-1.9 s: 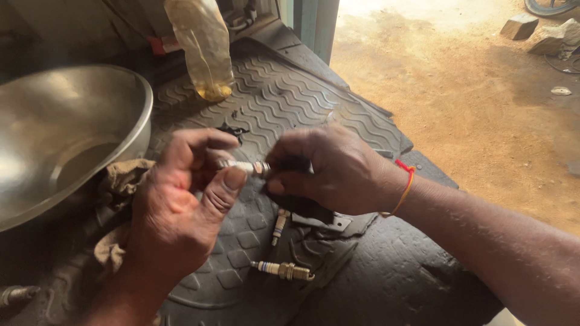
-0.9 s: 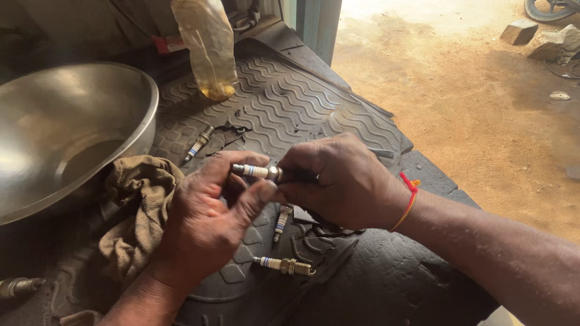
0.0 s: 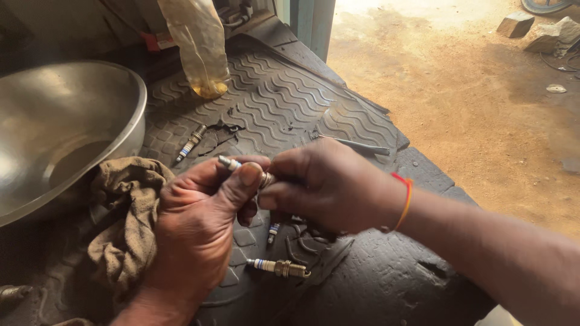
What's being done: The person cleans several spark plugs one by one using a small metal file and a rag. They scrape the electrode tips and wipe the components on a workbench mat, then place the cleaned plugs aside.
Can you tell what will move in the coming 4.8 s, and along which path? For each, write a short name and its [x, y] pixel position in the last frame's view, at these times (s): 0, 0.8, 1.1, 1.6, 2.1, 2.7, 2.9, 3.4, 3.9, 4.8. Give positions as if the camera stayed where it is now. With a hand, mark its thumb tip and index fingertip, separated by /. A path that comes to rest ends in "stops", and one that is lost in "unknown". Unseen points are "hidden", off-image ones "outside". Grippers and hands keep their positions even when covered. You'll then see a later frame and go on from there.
white spark plug with blue stripes: [246, 171] [258, 172] [249, 167] [263, 180] [268, 194] [263, 179] [261, 180] [256, 184] [234, 174] [253, 175]
dark piece of emery cloth: [308, 225] [312, 217] [310, 221] [302, 213] [333, 225] [282, 193] [333, 232] [355, 215] [318, 172] [301, 202]
left hand: [252, 171]/[265, 166] [255, 187]/[273, 173] [253, 179]/[261, 174] [262, 190]/[265, 158] [277, 194]/[262, 187] [263, 178]/[250, 186] [274, 190]/[250, 202] [253, 184]/[240, 180] [241, 184]/[244, 155] [249, 177]/[268, 177]
right hand: [268, 197]/[259, 193] [283, 185]/[260, 195] [270, 194]/[278, 185] [274, 200]/[277, 187] [277, 218]/[281, 210] [264, 206]/[281, 192] [282, 226]/[284, 218] [297, 190]/[320, 215] [303, 179]/[294, 158] [266, 185]/[263, 166]

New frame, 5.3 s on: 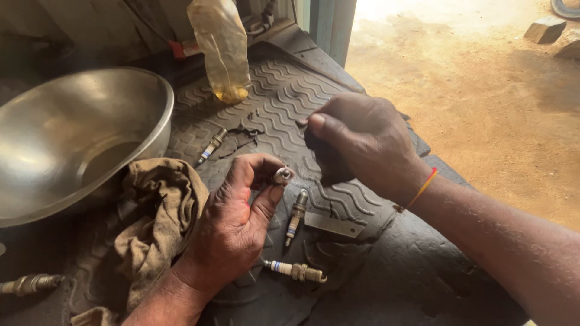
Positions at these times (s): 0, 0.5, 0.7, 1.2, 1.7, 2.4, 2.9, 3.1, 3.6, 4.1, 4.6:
dark piece of emery cloth: [328, 161] [325, 173] [321, 201] [319, 176] [322, 191] [325, 201] [338, 202] [333, 208] [337, 211] [335, 214] [332, 221]
left hand: [282, 186]/[281, 168] [284, 191]/[280, 171] [284, 189]/[279, 178] [284, 191]/[281, 176] [286, 197]/[288, 176] [291, 201]/[292, 177] [286, 184]/[284, 168] [288, 186]/[287, 173] [287, 189]/[286, 182] stops
right hand: [312, 119]/[312, 132] [292, 142]/[310, 145] [291, 173]/[301, 166] [297, 138]/[309, 134] [306, 154]/[311, 149] [302, 170]/[299, 164] [307, 174]/[302, 163] [301, 178]/[300, 169] [305, 172]/[303, 165] [301, 177]/[297, 171] [297, 179]/[296, 174]

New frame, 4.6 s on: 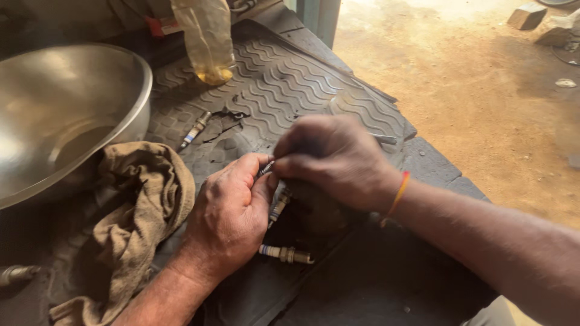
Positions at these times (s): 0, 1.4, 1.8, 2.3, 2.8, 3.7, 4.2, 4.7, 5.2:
white spark plug with blue stripes: [266, 169] [229, 133] [226, 121] [222, 108] [228, 130] [223, 147] [224, 142] stops
dark piece of emery cloth: [317, 205] [289, 167] [269, 146] [270, 144] [282, 155] [282, 161] [277, 171] [277, 178] [284, 151]
left hand: [268, 172]/[272, 162] [221, 136]/[230, 132] [218, 114]/[229, 116] [213, 99]/[232, 111] [215, 115]/[230, 133] [210, 108]/[229, 132] [221, 91]/[236, 120] [215, 101]/[235, 129] [201, 101]/[223, 133]
right hand: [282, 162]/[281, 157] [258, 134]/[254, 129] [245, 110]/[245, 110] [245, 97]/[239, 100] [253, 107]/[251, 109] [250, 119]/[248, 126] [243, 127]/[244, 129] [245, 132]/[246, 130] [264, 102]/[262, 107]

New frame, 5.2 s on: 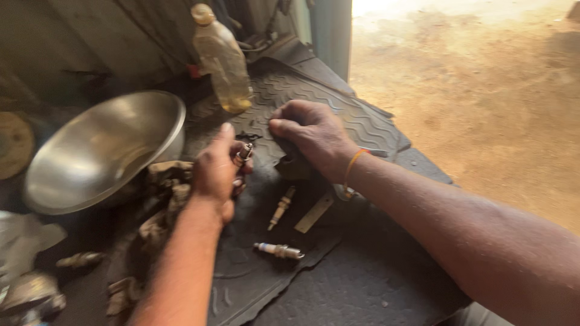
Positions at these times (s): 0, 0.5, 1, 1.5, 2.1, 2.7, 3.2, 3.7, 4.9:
white spark plug with blue stripes: [244, 154] [257, 153] [263, 155] hidden hidden hidden hidden [248, 155] [240, 163]
dark piece of emery cloth: [292, 162] [293, 167] [284, 175] [282, 175] [285, 178] [284, 181] [282, 180] [295, 175] [292, 186]
left hand: [226, 126]/[244, 150] [255, 155]/[257, 153] [260, 156]/[259, 155] [260, 155]/[258, 155] [261, 154]/[260, 151] [259, 154]/[258, 151] [264, 157]/[261, 153] [241, 150]/[255, 149] [232, 147]/[240, 148]
right hand: [273, 124]/[273, 128] [267, 138]/[266, 137] [266, 147]/[266, 144] [269, 146]/[267, 144] [266, 149]/[267, 146] [267, 151]/[267, 146] [264, 147]/[267, 142] [267, 148]/[264, 147] [265, 156]/[263, 159]

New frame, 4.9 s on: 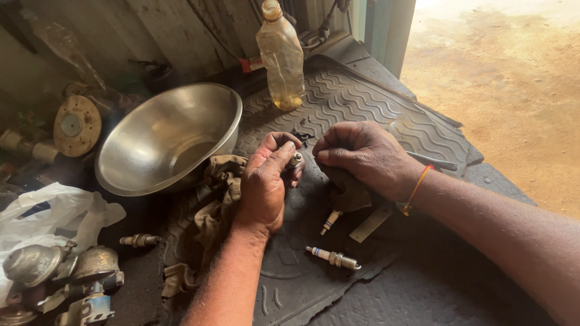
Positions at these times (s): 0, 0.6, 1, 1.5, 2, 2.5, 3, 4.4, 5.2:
white spark plug with blue stripes: [295, 160] [308, 150] [309, 145] [305, 149] [306, 158] [310, 160] [309, 164] [326, 220] [326, 220]
dark piece of emery cloth: [346, 188] [339, 180] [335, 180] [338, 203] [345, 181] [350, 186] [348, 192] [384, 124] [364, 170]
left hand: [289, 143]/[296, 145] [297, 138]/[305, 145] [300, 139]/[306, 144] [294, 137]/[299, 144] [294, 131]/[303, 149] [298, 127]/[316, 146] [302, 124]/[319, 148] [285, 140]/[290, 143] [297, 149]/[292, 147]
right hand: [321, 155]/[317, 158] [322, 144]/[317, 140] [321, 142]/[319, 139] [319, 160]/[313, 157] [323, 144]/[319, 141] [321, 147]/[319, 146] [319, 159]/[314, 158] [385, 83]/[379, 77] [345, 139]/[339, 132]

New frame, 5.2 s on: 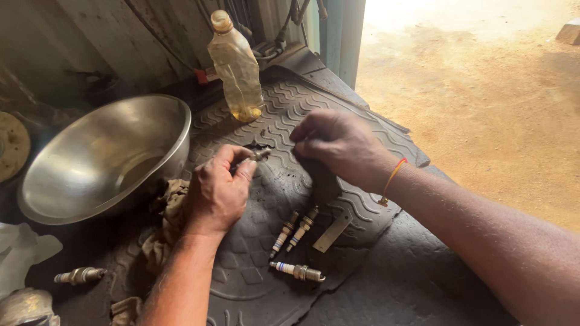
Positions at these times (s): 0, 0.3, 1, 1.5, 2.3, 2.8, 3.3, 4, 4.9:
white spark plug with blue stripes: [255, 158] [266, 158] [264, 158] [304, 186] [253, 149] [283, 164] [285, 174] [285, 169] [287, 166]
dark piece of emery cloth: [320, 178] [318, 185] [309, 178] [315, 156] [270, 151] stops
small flat metal file strip: [333, 232] [333, 232] [333, 232] [333, 232] [333, 232] [327, 239] [326, 242] [309, 153] [301, 153]
left hand: [253, 161]/[248, 158] [265, 164]/[263, 159] [271, 164]/[265, 148] [308, 188]/[308, 171] [262, 152]/[252, 139] [291, 172]/[282, 157] [296, 180]/[290, 163] [297, 176]/[288, 161] [297, 175]/[289, 153]
right hand: [300, 148]/[294, 142] [293, 160]/[283, 150] [296, 151]/[291, 134] [304, 131]/[293, 105] [317, 180]/[310, 165] [347, 255]/[327, 237] [340, 247]/[328, 234] [312, 161]/[310, 150] [305, 155]/[300, 152]

